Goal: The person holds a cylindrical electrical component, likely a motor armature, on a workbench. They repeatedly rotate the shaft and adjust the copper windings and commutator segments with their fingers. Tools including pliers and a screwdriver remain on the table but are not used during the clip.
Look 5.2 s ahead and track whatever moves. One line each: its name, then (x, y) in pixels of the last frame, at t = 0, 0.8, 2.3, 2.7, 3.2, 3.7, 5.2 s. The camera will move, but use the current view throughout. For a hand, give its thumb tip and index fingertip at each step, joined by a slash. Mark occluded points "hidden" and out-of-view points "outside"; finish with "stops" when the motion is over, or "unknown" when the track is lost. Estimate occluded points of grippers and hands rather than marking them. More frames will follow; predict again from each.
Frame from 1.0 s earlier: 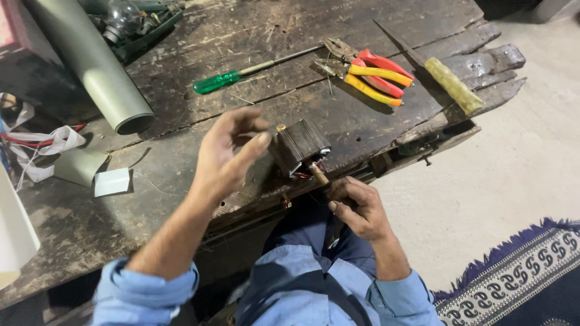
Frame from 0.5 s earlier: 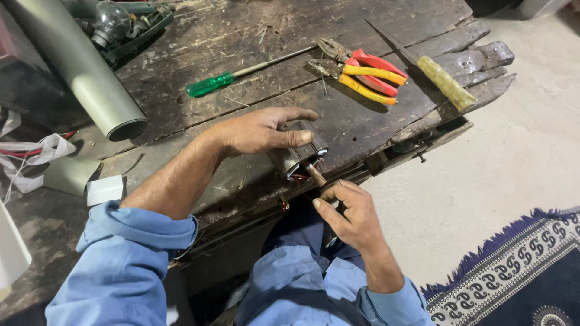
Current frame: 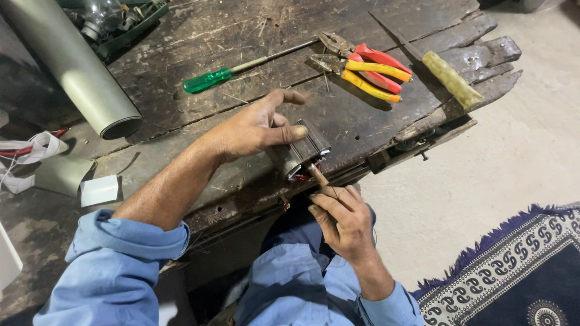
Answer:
left hand: (303, 135)/(303, 104) (275, 128)/(278, 107) (245, 135)/(258, 133) (258, 147)/(269, 122) (255, 144)/(273, 128) (263, 147)/(277, 133) (260, 160)/(289, 115)
right hand: (309, 206)/(314, 196) (319, 177)/(317, 164) (330, 180)/(319, 163) (337, 172)/(337, 161) (354, 181)/(348, 170) (332, 194)/(345, 167) (322, 175)/(337, 184)

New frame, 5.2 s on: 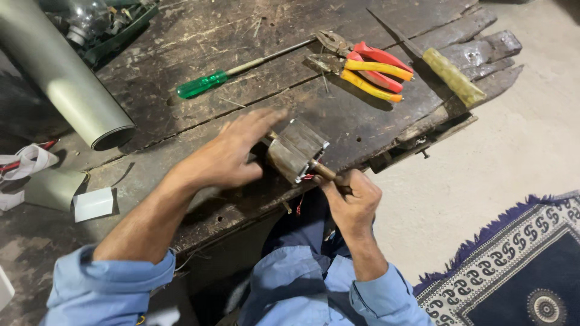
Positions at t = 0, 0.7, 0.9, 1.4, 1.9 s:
cylindrical metal motor armature with shaft: (298, 150) (301, 159) (303, 159) (313, 153) (312, 151)
left hand: (258, 164)/(287, 117) (312, 194)/(318, 147) (309, 196)/(314, 149) (329, 188)/(316, 126) (246, 188)/(224, 151)
right hand: (322, 177)/(338, 185) (329, 195)/(338, 216) (336, 229)/(347, 249) (369, 250)/(383, 222) (298, 184)/(334, 114)

